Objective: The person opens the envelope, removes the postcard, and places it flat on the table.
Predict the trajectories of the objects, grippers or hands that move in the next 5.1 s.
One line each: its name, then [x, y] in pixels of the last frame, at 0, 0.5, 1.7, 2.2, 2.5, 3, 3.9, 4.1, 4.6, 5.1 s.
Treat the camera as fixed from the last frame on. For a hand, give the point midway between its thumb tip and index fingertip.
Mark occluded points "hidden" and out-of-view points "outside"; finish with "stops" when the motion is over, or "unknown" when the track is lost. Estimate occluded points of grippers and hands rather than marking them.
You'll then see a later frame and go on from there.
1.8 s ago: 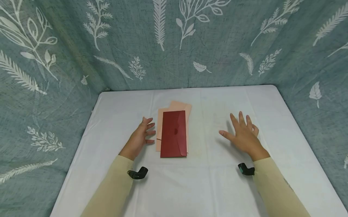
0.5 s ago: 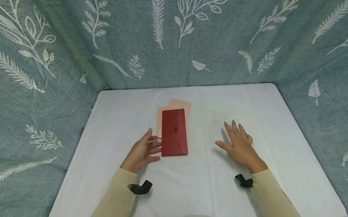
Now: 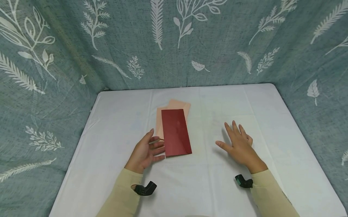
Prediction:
red envelope: [176, 132] [180, 133] [182, 132] [183, 132] [184, 133] [181, 134] [192, 136] stops
left hand: [151, 133] [156, 134] [167, 137] [169, 137] [168, 136] [165, 137] [170, 125] [170, 119] [168, 112] [173, 106]

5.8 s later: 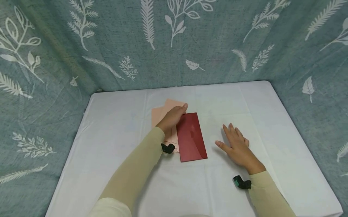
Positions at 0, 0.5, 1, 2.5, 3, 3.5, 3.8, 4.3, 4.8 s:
red envelope: [191, 137] [195, 145] [199, 157] [198, 154] stops
left hand: [180, 107] [186, 116] [191, 127] [189, 152] unknown

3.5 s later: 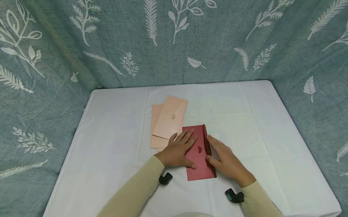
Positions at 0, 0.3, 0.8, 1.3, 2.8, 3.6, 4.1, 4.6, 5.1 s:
right hand: [199, 145] [204, 143] [207, 142] stops

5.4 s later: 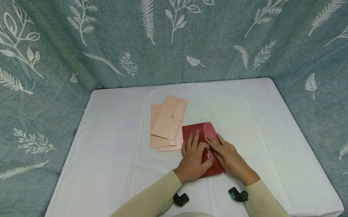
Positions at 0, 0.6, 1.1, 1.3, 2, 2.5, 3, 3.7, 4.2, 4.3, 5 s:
green postcard with white text: [208, 154] [208, 154] [207, 141] [207, 141] [209, 142] [209, 141] [210, 142] [213, 142] [214, 141] stops
right hand: [202, 145] [202, 148] [203, 149] [202, 149] [204, 150] [202, 149] [205, 148] [210, 146] [212, 143] [215, 139] [218, 133]

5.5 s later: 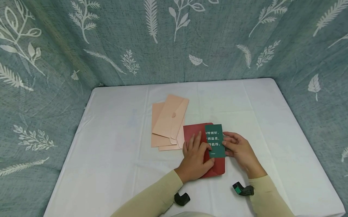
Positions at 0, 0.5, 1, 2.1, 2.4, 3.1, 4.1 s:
green postcard with white text: [215, 141] [216, 140] [218, 140] [225, 136] [228, 135] [236, 131] [245, 126]
right hand: [215, 136] [214, 137] [218, 135] [226, 133] [228, 132] [236, 128] [246, 124]

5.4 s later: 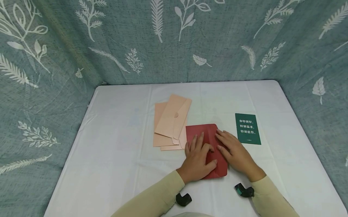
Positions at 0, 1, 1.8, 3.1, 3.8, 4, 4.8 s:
peach envelope: [173, 116] [173, 116] [173, 116] [174, 117] [175, 119] [175, 121] [185, 124]
left hand: [206, 154] [201, 141] [166, 116] [154, 118] [154, 125] [155, 126] [165, 135]

